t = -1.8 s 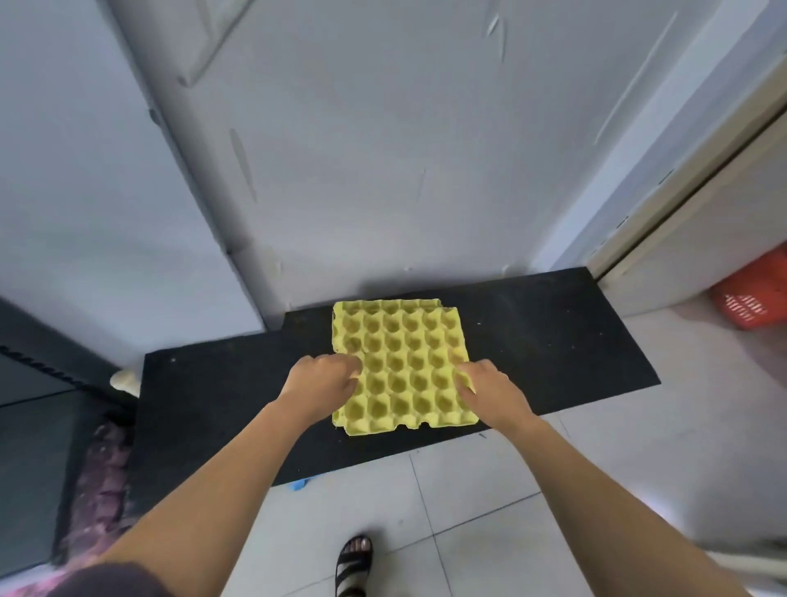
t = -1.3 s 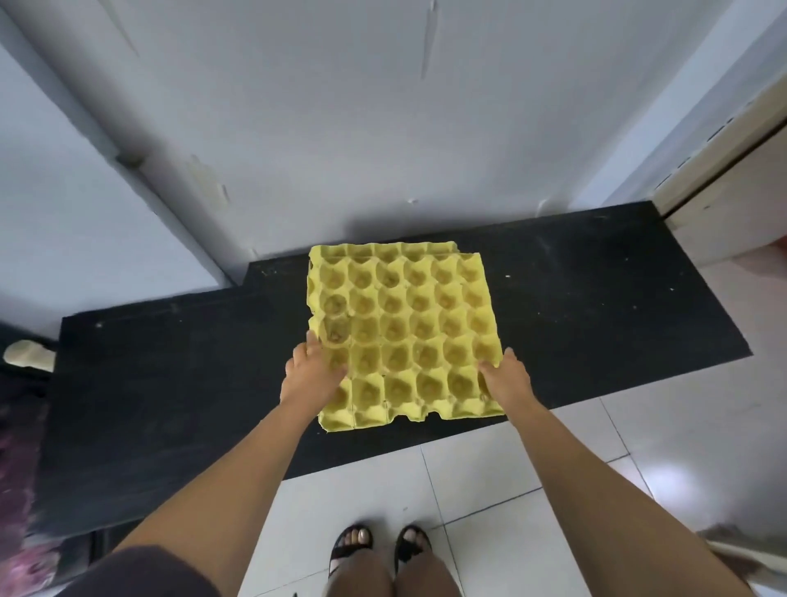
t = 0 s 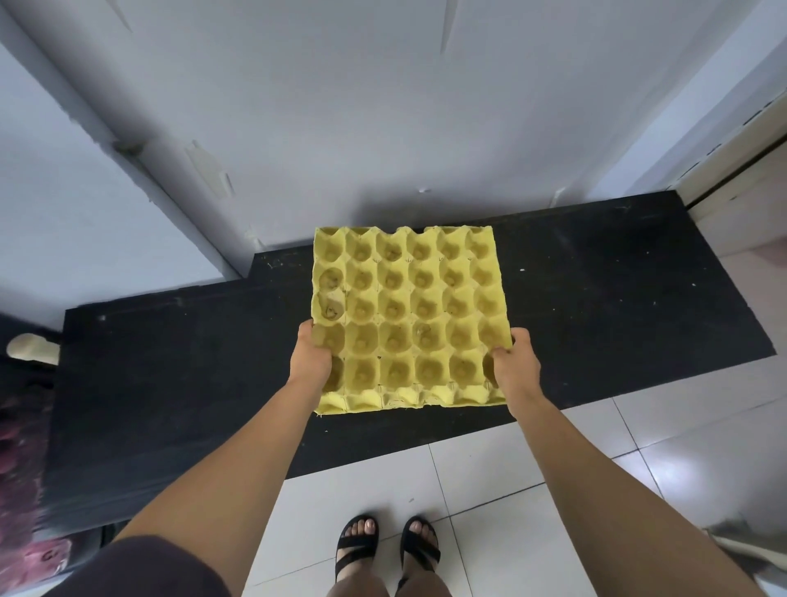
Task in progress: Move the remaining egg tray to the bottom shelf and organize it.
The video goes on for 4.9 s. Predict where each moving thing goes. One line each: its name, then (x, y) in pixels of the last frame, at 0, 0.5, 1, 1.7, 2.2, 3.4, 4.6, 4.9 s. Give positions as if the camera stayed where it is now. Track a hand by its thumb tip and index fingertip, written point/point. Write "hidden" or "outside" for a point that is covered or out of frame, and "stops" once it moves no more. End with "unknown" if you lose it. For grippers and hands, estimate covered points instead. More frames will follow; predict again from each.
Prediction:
yellow egg tray with a stain: (409, 316) (388, 217) hidden hidden hidden hidden hidden hidden
yellow egg tray: hidden (354, 405) (354, 405) (354, 405) (354, 405) (354, 405) (354, 405) (401, 320)
left hand: (324, 346)/(320, 319) (273, 250)/(241, 213) unknown
right hand: (503, 346)/(502, 334) (555, 264)/(550, 247) unknown

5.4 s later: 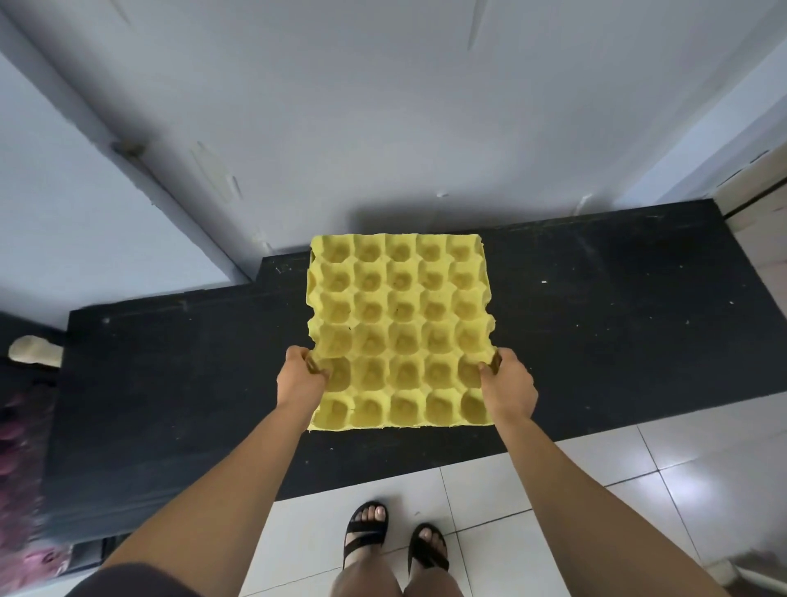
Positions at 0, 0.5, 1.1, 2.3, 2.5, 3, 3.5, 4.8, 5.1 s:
yellow egg tray: (401, 330) (406, 313) (419, 273) hidden hidden hidden hidden hidden hidden
left hand: (323, 371)/(310, 355) (328, 350)/(315, 316) (318, 318)/(303, 275) unknown
right hand: (483, 363)/(496, 354) (496, 363)/(499, 357) (509, 343)/(521, 328) unknown

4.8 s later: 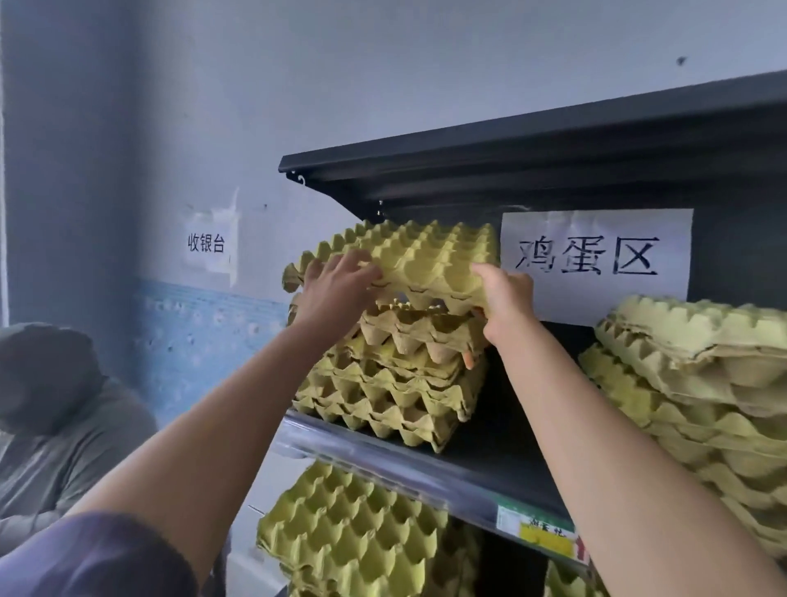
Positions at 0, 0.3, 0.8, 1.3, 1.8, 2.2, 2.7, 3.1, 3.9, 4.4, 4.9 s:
yellow egg tray: (400, 261) (395, 292) stops
left hand: (380, 292)/(379, 269) (384, 293)/(386, 277) (446, 282)/(447, 259) outside unknown
right hand: (470, 264)/(482, 274) (480, 293)/(471, 307) (531, 277)/(539, 258) outside unknown

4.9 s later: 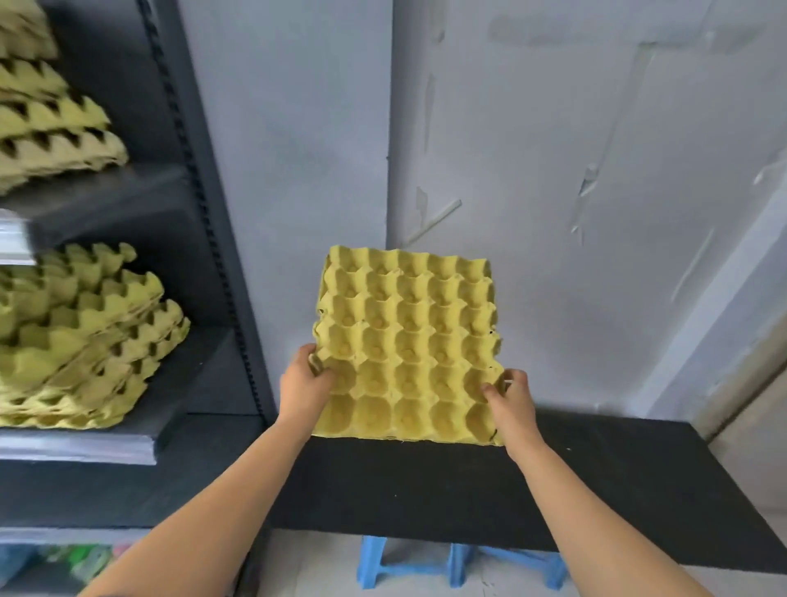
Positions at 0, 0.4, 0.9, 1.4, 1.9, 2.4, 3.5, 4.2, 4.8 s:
yellow egg tray: (408, 345) (241, 375) outside outside outside outside outside outside outside
left hand: (328, 369)/(321, 344) (114, 433)/(103, 400) outside outside outside outside outside outside outside
right hand: (486, 380)/(498, 373) (349, 403)/(369, 387) outside outside outside outside outside outside outside

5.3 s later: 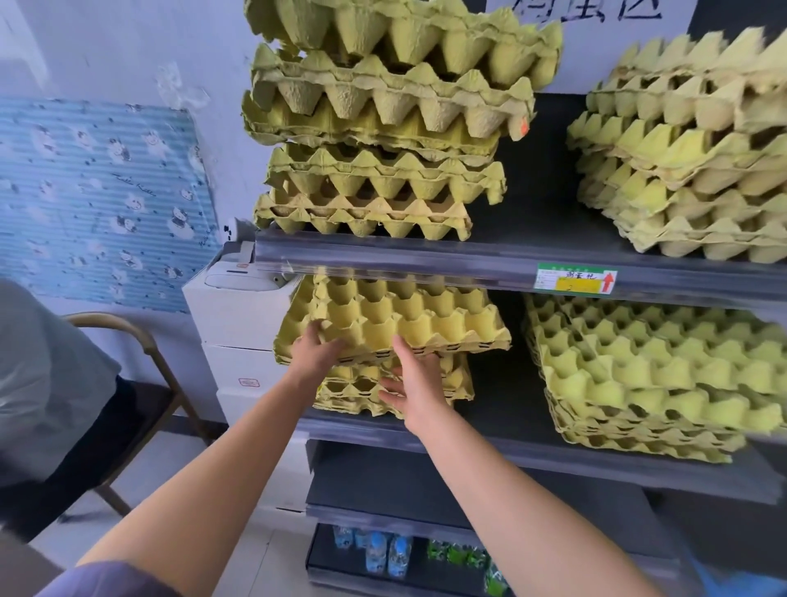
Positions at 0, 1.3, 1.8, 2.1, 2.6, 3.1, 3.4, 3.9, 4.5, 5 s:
yellow egg tray: (403, 318) (392, 318) (381, 315) (378, 312) (375, 322) (366, 320) (367, 321) (395, 311) (392, 317) (382, 321)
nested stack of yellow egg trays: (363, 363) (363, 363) (363, 363) (363, 363) (363, 363) (358, 364) (357, 362) (387, 342) (386, 348) (375, 365)
left hand: (344, 340)/(322, 319) (371, 348)/(375, 304) (338, 340)/(354, 315) (342, 350)/(348, 329) (345, 354)/(356, 328) (290, 324)/(277, 303) (290, 336)/(295, 333) (321, 312)/(317, 304) (317, 317)/(308, 306) (304, 335)/(308, 324)
right hand: (393, 335)/(402, 356) (445, 331)/(464, 332) (463, 327)/(471, 299) (454, 317)/(463, 292) (443, 335)/(458, 322) (442, 338)/(442, 332) (446, 345)/(439, 331) (466, 323)/(469, 318) (466, 336)/(461, 328) (455, 343)/(451, 337)

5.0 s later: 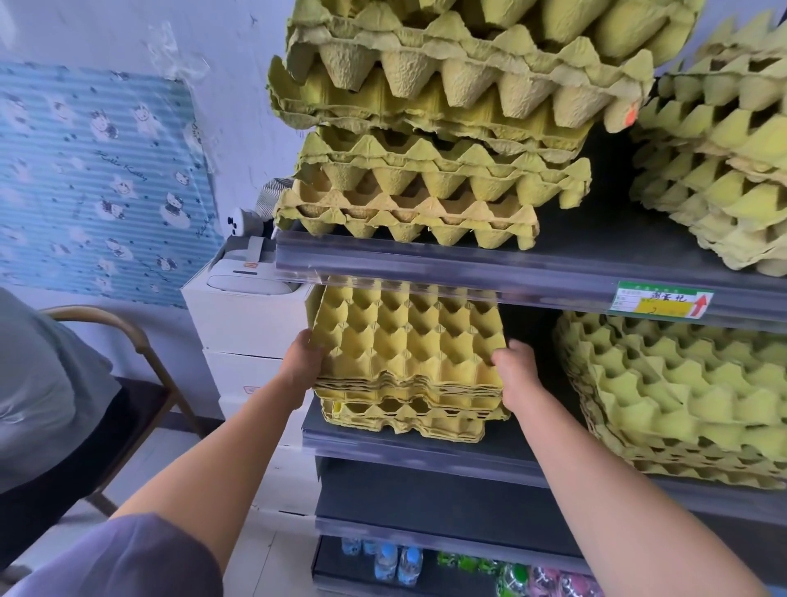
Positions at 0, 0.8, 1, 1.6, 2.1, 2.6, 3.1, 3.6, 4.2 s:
yellow egg tray: (409, 332) (413, 336) (428, 330) (426, 333) (425, 342) (443, 344) (432, 349) (444, 353) (459, 347)
nested stack of yellow egg trays: (409, 389) (412, 391) (428, 378) (428, 388) (428, 403) (439, 403) (417, 411) (453, 416) (476, 415)
left hand: (323, 349)/(325, 334) (331, 358)/(335, 349) (346, 346)/(350, 338) (340, 354)/(344, 345) (340, 371)/(343, 351) (353, 348)/(349, 334) (420, 376)/(425, 357) (448, 381)/(399, 345) (459, 417)/(418, 390)
right hand: (491, 359)/(485, 350) (499, 369)/(488, 355) (516, 355)/(510, 342) (512, 363)/(512, 352) (499, 365)/(499, 358) (531, 400)/(522, 368) (470, 417)/(484, 392) (516, 340)/(531, 351) (510, 362)/(519, 352)

